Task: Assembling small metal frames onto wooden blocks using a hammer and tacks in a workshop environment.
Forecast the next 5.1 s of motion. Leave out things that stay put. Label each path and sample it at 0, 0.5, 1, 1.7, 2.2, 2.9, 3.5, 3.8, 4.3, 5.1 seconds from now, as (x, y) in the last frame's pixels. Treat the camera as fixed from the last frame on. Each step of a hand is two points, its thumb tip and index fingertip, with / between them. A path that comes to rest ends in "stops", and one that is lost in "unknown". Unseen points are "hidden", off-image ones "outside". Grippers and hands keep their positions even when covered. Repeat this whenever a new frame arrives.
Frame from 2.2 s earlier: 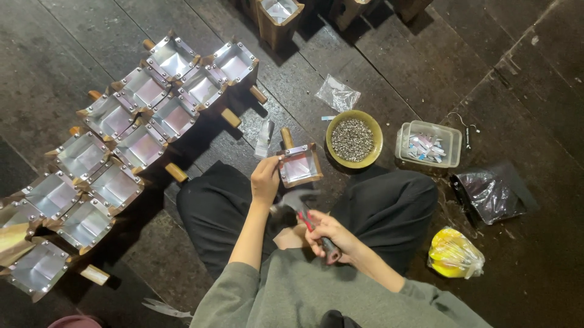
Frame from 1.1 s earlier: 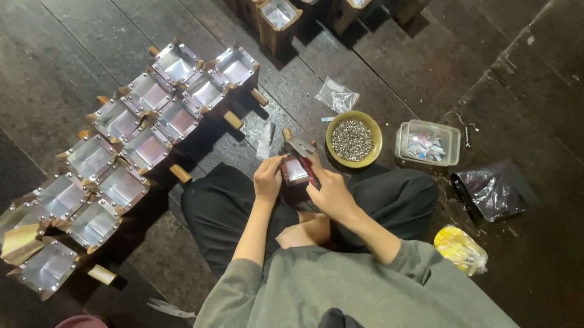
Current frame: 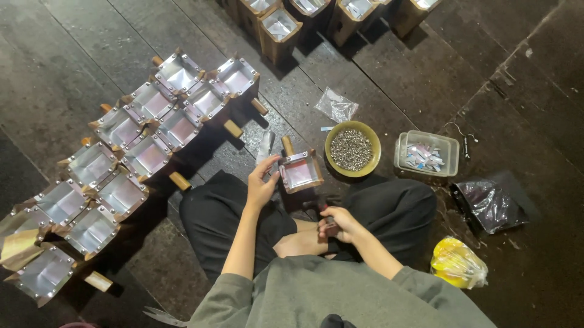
claw hammer with red and black handle: (328, 217) (323, 225) (323, 225) (323, 225) (323, 225) (323, 225) (319, 223) (317, 213) (324, 190) (312, 191)
left hand: (279, 173)/(279, 157) (284, 162)/(284, 163) (256, 165)/(268, 168) (284, 171)/(268, 170) (285, 172)/(269, 173) (287, 171)/(270, 174) (282, 172)/(270, 176) (300, 189)/(268, 174) (300, 193)/(274, 173) (298, 193)/(273, 172)
right hand: (322, 213)/(323, 212) (353, 170)/(359, 163) (361, 167)/(363, 165) (361, 160)/(361, 156) (285, 169)/(282, 169) (287, 168)/(290, 169) (317, 218)/(330, 213) (318, 225)/(322, 219) (317, 205)/(318, 192) (314, 212)/(313, 196)

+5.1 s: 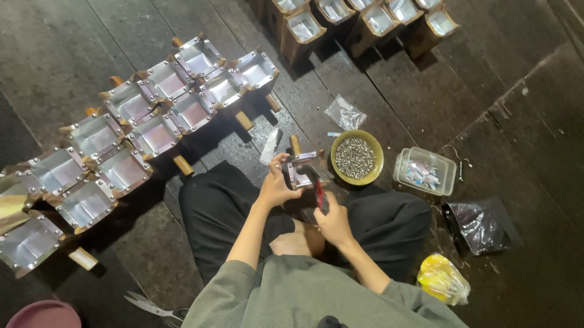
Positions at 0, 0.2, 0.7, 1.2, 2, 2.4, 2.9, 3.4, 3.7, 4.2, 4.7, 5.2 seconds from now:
claw hammer with red and black handle: (318, 191) (328, 215) (315, 221) (321, 220) (333, 218) stops
wooden block with metal tray and peg: (303, 171) (306, 171) (306, 175) (304, 180) (302, 181) (307, 181) stops
left hand: (304, 192)/(282, 168) (305, 193)/(281, 168) (306, 198)/(280, 174) (289, 178)/(273, 174) (273, 181)/(260, 182) (301, 200)/(292, 191) (308, 201)/(298, 195) (310, 201)/(299, 196) (310, 201)/(300, 197) (309, 202)/(300, 195) (313, 200)/(303, 195) (315, 200)/(305, 194)
right hand: (318, 212)/(318, 197) (334, 239)/(328, 220) (312, 213)/(315, 228) (300, 185)/(303, 185) (307, 181)/(307, 181) (319, 195)/(316, 194) (319, 195)/(318, 192) (318, 196)/(318, 192) (316, 197)/(332, 183) (316, 198)/(318, 191) (317, 198)/(321, 192) (313, 194)/(328, 188)

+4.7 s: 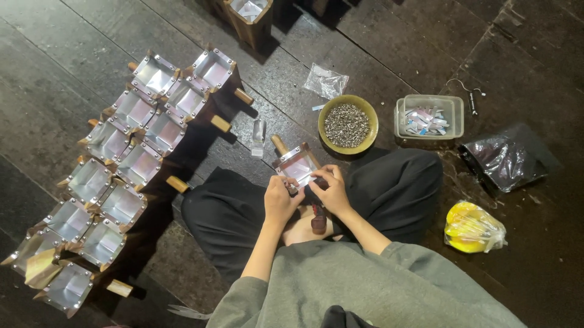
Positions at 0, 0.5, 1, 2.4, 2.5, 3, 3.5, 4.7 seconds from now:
claw hammer with red and black handle: (318, 217) (318, 217) (318, 217) (317, 211) (328, 207) (361, 164) (357, 175) (323, 214)
wooden block with metal tray and peg: (298, 167) (299, 165) (293, 158) (291, 157) (292, 157) (292, 158) (291, 160) (286, 168)
small metal strip: (306, 179) (307, 177) (304, 164) (307, 157) (308, 157) (310, 157) hidden (302, 173)
left hand: (302, 189)/(288, 187) (305, 188)/(290, 186) (288, 169)/(294, 170) (310, 155)/(311, 152) (310, 156)/(311, 152) (311, 159)/(315, 155) (308, 162)/(316, 158) (303, 169)/(294, 146)
right hand: (309, 184)/(312, 176) (305, 180)/(321, 169) (305, 165)/(313, 142) (307, 213)/(318, 208) (312, 206)/(319, 206) (357, 183)/(366, 157) (345, 189)/(352, 172) (316, 186)/(324, 178)

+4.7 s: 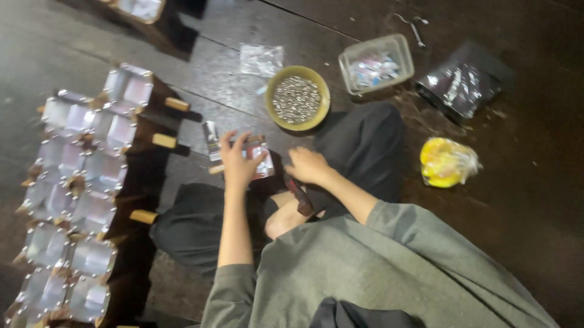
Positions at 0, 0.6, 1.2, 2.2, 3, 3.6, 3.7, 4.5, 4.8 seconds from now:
wooden block with metal tray and peg: (251, 160) (254, 152) (249, 149) (255, 149) (253, 151) stops
small metal strip: (267, 160) (270, 153) (266, 150) (271, 145) (268, 147) (267, 154) (266, 152) (261, 155) (264, 150)
left hand: (268, 156)/(251, 135) (267, 147)/(255, 131) (263, 146)/(250, 129) (269, 143)/(253, 128) (263, 143)/(245, 132) (260, 143)/(243, 134) (260, 144)/(242, 133) (255, 145)/(239, 131) (261, 143)/(242, 133)
right hand: (287, 168)/(294, 157) (278, 120)/(272, 119) (311, 99)/(312, 101) (299, 99)/(301, 99) (261, 123)/(265, 131) (257, 135)/(260, 142) (256, 134)/(259, 141) (256, 141)/(254, 139) (290, 118)/(294, 115)

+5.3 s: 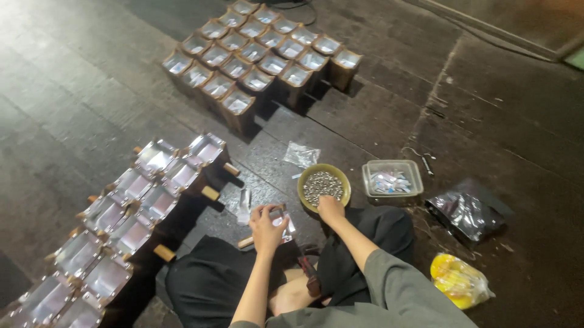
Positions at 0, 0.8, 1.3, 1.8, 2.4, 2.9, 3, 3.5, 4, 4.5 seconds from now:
claw hammer with red and black handle: (309, 271) (309, 271) (309, 271) (309, 271) (306, 269) (315, 223) (312, 213) (309, 208) (321, 232) (305, 267)
small metal strip: (289, 224) (286, 219) (283, 220) (287, 224) (287, 222) (289, 224) (290, 224) (288, 223) (287, 223) (277, 225)
left hand: (288, 220)/(275, 209) (286, 218)/(272, 207) (283, 219)/(270, 206) (284, 219)/(271, 207) (286, 221)/(272, 209) (289, 226)/(274, 209) (290, 225)/(274, 209) (290, 227)/(274, 210) (288, 229)/(266, 206) (269, 210)/(275, 200)
right hand: (321, 205)/(322, 205) (331, 187)/(339, 190) (308, 202)/(308, 200) (285, 211)/(285, 211) (297, 269)/(318, 268) (326, 240)/(323, 225) (321, 234)/(319, 212) (314, 226)/(314, 207) (325, 250)/(324, 232) (299, 258)/(304, 265)

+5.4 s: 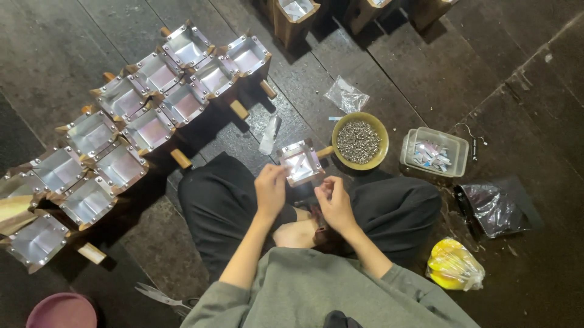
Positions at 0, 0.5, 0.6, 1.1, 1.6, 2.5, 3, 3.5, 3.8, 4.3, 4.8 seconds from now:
claw hammer with red and black handle: (319, 221) (320, 214) (320, 211) (310, 181) (296, 178) (324, 211) (315, 217) (315, 217) (315, 217) (315, 217) (329, 203)
left hand: (285, 170)/(292, 171) (282, 158)/(284, 157) (282, 159)/(284, 158) (283, 159)/(286, 163) (281, 162)/(288, 166) (285, 164)/(285, 150) (290, 160)/(288, 158) (260, 159)/(266, 161) (277, 161)/(280, 164) (279, 164)/(281, 166) (312, 184)/(280, 172)
right hand: (316, 191)/(325, 181) (313, 221)/(322, 219) (319, 223)/(323, 216) (312, 197)/(309, 177) (308, 201)/(304, 180) (320, 200)/(324, 208) (303, 169)/(303, 170) (296, 156)/(296, 154) (295, 157)/(296, 157) (320, 165)/(317, 169) (331, 212)/(336, 207)

